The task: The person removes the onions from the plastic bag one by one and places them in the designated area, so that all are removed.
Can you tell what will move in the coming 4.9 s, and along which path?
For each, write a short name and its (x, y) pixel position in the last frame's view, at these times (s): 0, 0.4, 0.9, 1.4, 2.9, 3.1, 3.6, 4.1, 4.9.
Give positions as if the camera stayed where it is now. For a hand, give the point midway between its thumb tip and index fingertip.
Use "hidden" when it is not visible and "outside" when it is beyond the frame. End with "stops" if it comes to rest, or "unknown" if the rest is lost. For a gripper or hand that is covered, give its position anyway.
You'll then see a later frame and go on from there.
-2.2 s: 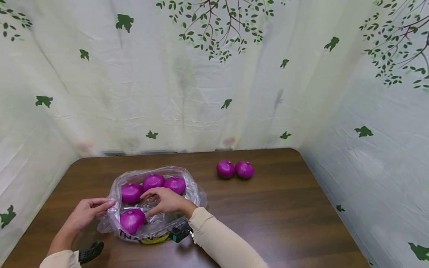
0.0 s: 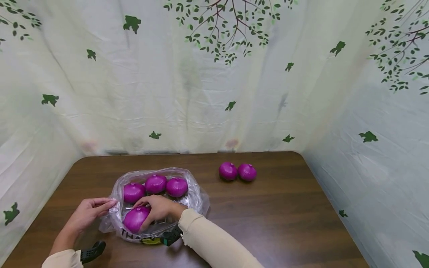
purple onion: (137, 220) (145, 217) (155, 206) (165, 201) (196, 190) (200, 188) (214, 178) (227, 172) (247, 167)
right hand: (132, 219) (139, 215) (149, 206) (160, 200) (190, 189) (194, 187) (207, 178) (221, 171) (241, 165)

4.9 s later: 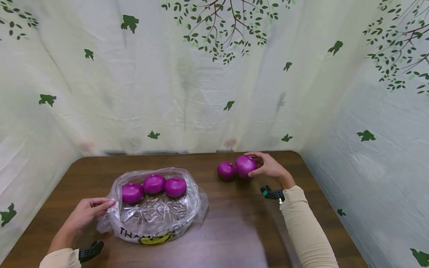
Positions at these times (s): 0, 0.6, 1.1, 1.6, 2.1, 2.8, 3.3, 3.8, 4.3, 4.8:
purple onion: (246, 167) (260, 164) (265, 166) (266, 169) (266, 173) stops
right hand: (240, 165) (254, 163) (259, 166) (260, 169) (260, 171) (260, 173) (259, 172) (259, 172) (262, 169) (260, 163)

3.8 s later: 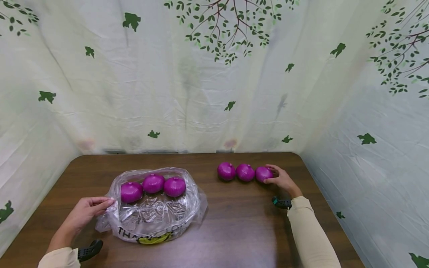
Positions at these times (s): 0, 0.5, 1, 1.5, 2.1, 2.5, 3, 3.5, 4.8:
right hand: (259, 173) (262, 169) (260, 164) (248, 162) (232, 165) (222, 168) (211, 172) (202, 173) (175, 183)

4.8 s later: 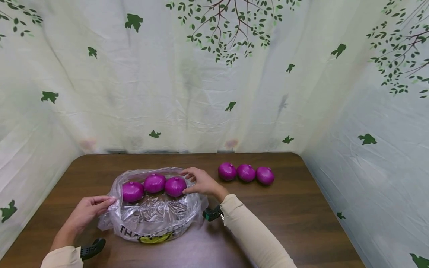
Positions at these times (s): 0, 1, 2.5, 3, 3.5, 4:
purple onion: (176, 187) (176, 187) (175, 187) (175, 186) (178, 184) (185, 184)
right hand: (176, 182) (171, 184) (168, 186) (168, 185) (171, 183) (178, 183)

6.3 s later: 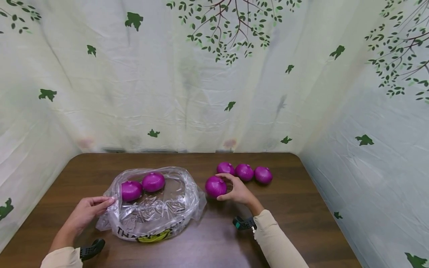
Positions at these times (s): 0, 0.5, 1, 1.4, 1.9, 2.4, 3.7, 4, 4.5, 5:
purple onion: (216, 187) (221, 188) (225, 191) stops
right hand: (210, 187) (216, 188) (219, 190) (221, 189) (221, 189) (222, 189) (225, 186) (225, 180) (211, 173) (194, 170)

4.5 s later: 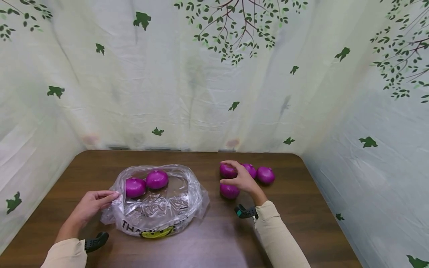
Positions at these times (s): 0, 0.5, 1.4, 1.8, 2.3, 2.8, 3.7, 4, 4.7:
right hand: (215, 172) (198, 168) (175, 175) (168, 176) (161, 179) (155, 179) (150, 181) stops

